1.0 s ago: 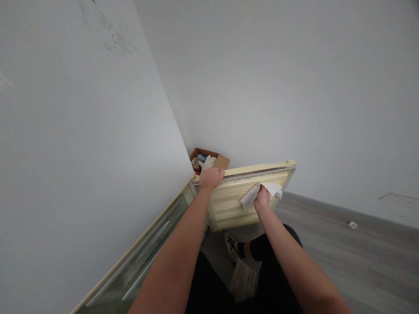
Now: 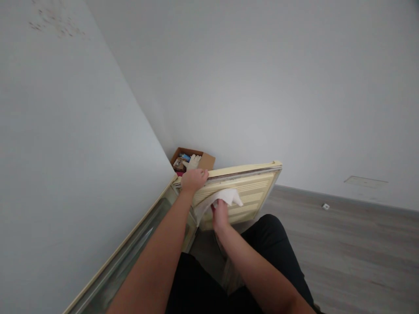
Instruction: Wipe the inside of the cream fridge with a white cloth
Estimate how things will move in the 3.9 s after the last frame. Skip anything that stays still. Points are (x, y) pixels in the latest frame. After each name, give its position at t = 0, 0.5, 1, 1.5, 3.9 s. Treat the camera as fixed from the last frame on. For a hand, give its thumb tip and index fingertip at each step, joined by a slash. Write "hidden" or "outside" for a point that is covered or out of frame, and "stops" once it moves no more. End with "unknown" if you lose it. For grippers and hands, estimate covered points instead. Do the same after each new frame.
white cloth: (217, 200) (253, 205) (196, 265) (186, 290) (209, 201)
right hand: (219, 199)/(218, 195) (258, 198)/(252, 193) (190, 265)/(186, 263) outside/(181, 273) (189, 214)/(186, 214)

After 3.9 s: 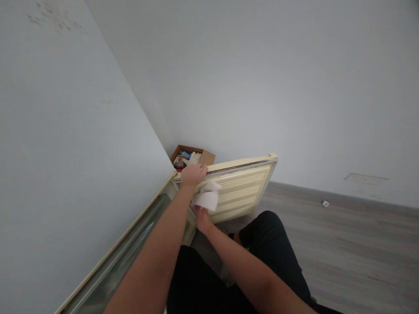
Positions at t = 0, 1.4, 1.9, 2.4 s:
white cloth: (208, 196) hidden (239, 217) (239, 217)

